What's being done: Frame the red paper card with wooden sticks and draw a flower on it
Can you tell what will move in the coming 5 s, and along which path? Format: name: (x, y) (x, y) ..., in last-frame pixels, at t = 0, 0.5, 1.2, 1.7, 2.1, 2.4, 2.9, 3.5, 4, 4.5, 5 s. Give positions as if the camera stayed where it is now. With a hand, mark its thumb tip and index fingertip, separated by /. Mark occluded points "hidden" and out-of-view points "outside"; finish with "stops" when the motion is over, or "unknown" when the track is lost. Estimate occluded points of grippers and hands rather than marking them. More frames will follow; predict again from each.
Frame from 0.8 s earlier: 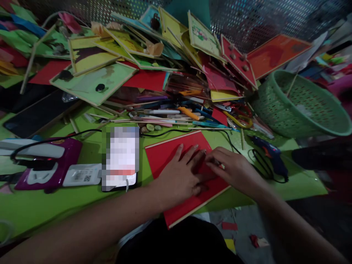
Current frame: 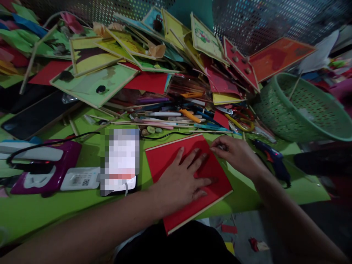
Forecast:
right hand: (212, 148)/(212, 150) (211, 147)/(212, 150) (213, 147)/(214, 148) (213, 149)/(214, 149) (214, 148)/(214, 149) (214, 149)/(213, 149) (219, 148)/(216, 148) (260, 187)/(242, 170) (233, 171)/(222, 154) (260, 204)/(242, 188) (249, 209)/(235, 183)

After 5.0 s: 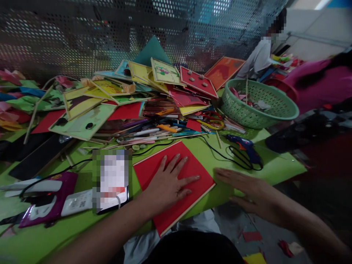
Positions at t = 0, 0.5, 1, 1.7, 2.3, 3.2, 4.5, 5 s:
red paper card edged with wooden sticks: (173, 184) (174, 184) (175, 184) (177, 184) (187, 186) (188, 175) (184, 175) (184, 175)
right hand: (232, 197)/(216, 177) (235, 193)/(220, 176) (218, 185)/(208, 162) (229, 193)/(214, 179) (213, 205)/(204, 185) (207, 215)/(201, 199) (218, 183)/(215, 164) (219, 181)/(216, 166)

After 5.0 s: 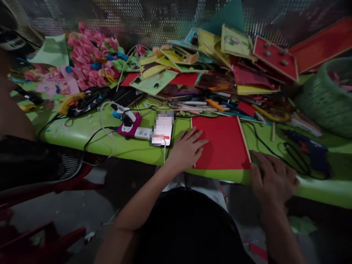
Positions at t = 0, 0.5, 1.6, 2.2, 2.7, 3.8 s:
right hand: (253, 164)/(256, 152) (253, 163)/(256, 152) (253, 163)/(254, 153) (253, 163)/(254, 153) (252, 164)/(253, 154) (245, 135)/(239, 127)

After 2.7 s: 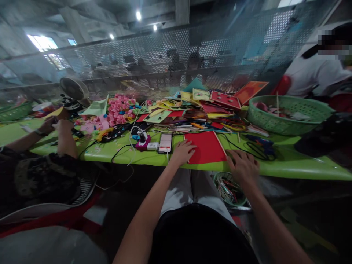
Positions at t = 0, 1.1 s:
right hand: (229, 156)/(228, 150) (219, 139)/(215, 136)

